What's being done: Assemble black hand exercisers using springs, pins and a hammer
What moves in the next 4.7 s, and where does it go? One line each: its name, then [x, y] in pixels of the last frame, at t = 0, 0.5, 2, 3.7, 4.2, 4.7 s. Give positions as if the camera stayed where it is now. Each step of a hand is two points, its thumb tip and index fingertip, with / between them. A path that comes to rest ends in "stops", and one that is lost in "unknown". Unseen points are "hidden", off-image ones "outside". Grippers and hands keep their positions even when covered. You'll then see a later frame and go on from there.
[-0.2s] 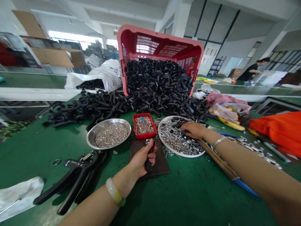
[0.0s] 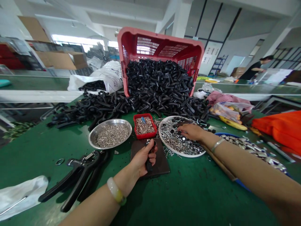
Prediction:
black plastic gripper handle with adjuster slot: [149, 159] [149, 160] [148, 159] [147, 152] [150, 148] [150, 148]
wooden-handled hammer: [209, 153] [209, 153] [209, 153] hidden [209, 144] [201, 153]
steel coil spring: [152, 142] [150, 142] [149, 142] [159, 147] stops
left hand: [154, 139]/[155, 146] [154, 140]/[156, 146] [154, 144]/[152, 150] [153, 146]/[149, 138] [146, 127]/[144, 127] [145, 129]/[149, 126]
right hand: [183, 133]/[179, 132] [183, 132]/[181, 130] [157, 146]/[159, 151] unknown

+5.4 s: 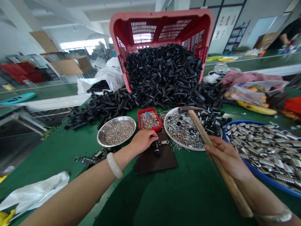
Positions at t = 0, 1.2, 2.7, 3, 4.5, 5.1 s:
black plastic gripper handle with adjuster slot: [154, 146] [149, 150] [148, 145] [140, 151] [155, 161] [156, 155]
black plastic gripper handle with curved hook: hidden hidden [97, 116] [117, 133] [145, 135] [151, 133]
wooden-handled hammer: [212, 151] [183, 157] [217, 144] stops
steel coil spring: [164, 143] [161, 143] [166, 134] [161, 131] [158, 133] [160, 133]
left hand: [158, 138]/[158, 139] [158, 156]/[152, 142] [101, 116]/[100, 111] [125, 115]/[129, 122] [149, 132]/[151, 140] [147, 128]/[154, 140]
right hand: [204, 145]/[202, 138] [193, 172]/[180, 153] [159, 135]/[161, 136] [152, 134]/[156, 134] [151, 139]/[152, 138] [155, 134]/[157, 138]

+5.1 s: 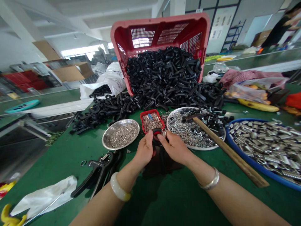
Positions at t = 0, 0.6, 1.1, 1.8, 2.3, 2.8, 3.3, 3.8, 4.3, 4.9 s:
black plastic gripper handle with adjuster slot: [162, 156] [159, 157] [161, 150] [150, 152] [150, 152] [150, 152] [150, 152] [156, 156] [155, 158] [158, 156]
black plastic gripper handle with curved hook: [156, 134] [155, 138] [159, 139] [151, 142] [151, 142] [151, 142] [151, 142] [159, 143] stops
steel coil spring: [164, 134] [163, 138] [163, 142] [164, 146] stops
left hand: [151, 130]/[158, 141] [156, 135]/[158, 142] [169, 157]/[158, 130] [151, 128]/[149, 125] [150, 121]/[149, 121] [154, 141]/[157, 142] [157, 142]/[156, 145] [160, 150]/[157, 146] [162, 163]/[157, 145] [154, 152]/[157, 143]
right hand: [159, 135]/[161, 139] [157, 140]/[157, 142] [163, 131]/[163, 140] [156, 125]/[156, 123] [156, 122]/[157, 124] [165, 136]/[163, 133] [165, 138]/[167, 140] [165, 142]/[167, 142] [173, 148]/[166, 142] [171, 144]/[166, 142]

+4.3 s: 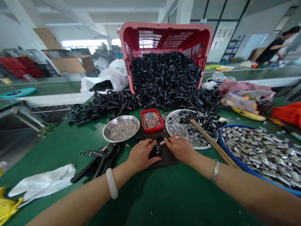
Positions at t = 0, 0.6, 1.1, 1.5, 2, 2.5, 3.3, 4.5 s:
black plastic gripper handle with adjuster slot: [156, 151] [158, 150] [152, 135] [147, 136] [146, 135] [147, 136] [147, 135] [152, 139]
black plastic gripper handle with curved hook: [158, 139] [158, 139] [151, 150] [150, 149] stops
steel coil spring: [162, 143] [163, 142] [159, 137] [159, 138] [159, 138] [157, 136] [157, 137] hidden
adjusting bolt with black knob: [158, 153] [160, 152] [151, 131] [151, 134] [150, 133] [150, 134] [151, 134] hidden
blue-handled tweezers: [150, 116] [150, 116] [150, 116] [150, 116] [148, 115] [164, 126] [161, 126] [147, 120]
left hand: [160, 158]/[157, 141] [153, 147]/[157, 139] [154, 142]/[152, 144] [151, 140]/[147, 134] [151, 139]/[148, 132] [151, 139]/[149, 132] [151, 138]/[149, 133] [126, 130]/[125, 131]
right hand: [171, 145]/[165, 139] [169, 141]/[165, 139] [165, 139]/[161, 137] [163, 137]/[163, 138] [149, 119]/[150, 118] [158, 130]/[158, 129] [156, 133]/[158, 133] [130, 130]/[131, 129]

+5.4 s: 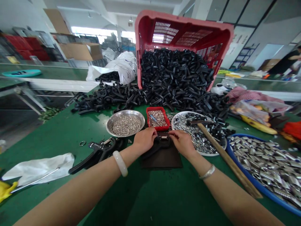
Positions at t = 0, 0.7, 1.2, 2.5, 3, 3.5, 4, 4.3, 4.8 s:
left hand: [156, 135]/[155, 135] [155, 135]/[155, 134] [161, 132]/[160, 134] [148, 131]/[148, 128] [155, 136]/[156, 131] [153, 136]/[155, 129] [157, 136]/[160, 127] [158, 136]/[161, 130] [159, 136]/[167, 128]
right hand: [171, 135]/[168, 134] [172, 140]/[166, 139] [161, 133]/[159, 132] [163, 141]/[159, 141] [160, 138]/[160, 139] [158, 138]/[159, 137] [165, 144]/[162, 142] [166, 148]/[162, 142] [167, 148]/[162, 142]

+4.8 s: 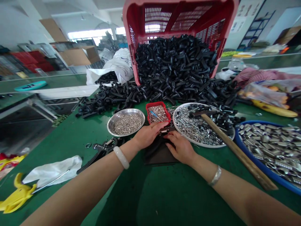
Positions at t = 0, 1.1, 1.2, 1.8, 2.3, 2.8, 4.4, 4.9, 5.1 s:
black plastic gripper handle with adjuster slot: [160, 133] [159, 134] [159, 133] [158, 134] [157, 133] [154, 134] [91, 155] stops
black plastic gripper handle with curved hook: [155, 146] [157, 147] [157, 146] [159, 144] [158, 144] [155, 142] [92, 168] [101, 160] [101, 160]
wooden-handled hammer: [229, 143] [229, 140] [229, 144] [204, 157] [208, 150] [214, 145] [231, 138] [248, 147] [248, 147]
left hand: [159, 132]/[167, 123] [155, 141]/[161, 136] [156, 142]/[162, 136] [158, 150]/[163, 135] [156, 151]/[163, 136] [158, 151]/[157, 131] [99, 152]/[95, 148] [178, 144]/[177, 140] [177, 141]/[177, 138]
right hand: [168, 143]/[164, 138] [232, 150]/[233, 145] [230, 150]/[229, 141] [219, 169]/[208, 148] [223, 164]/[209, 142] [224, 161]/[213, 135] [227, 132]/[230, 127] [216, 126]/[212, 123] [218, 127]/[213, 124]

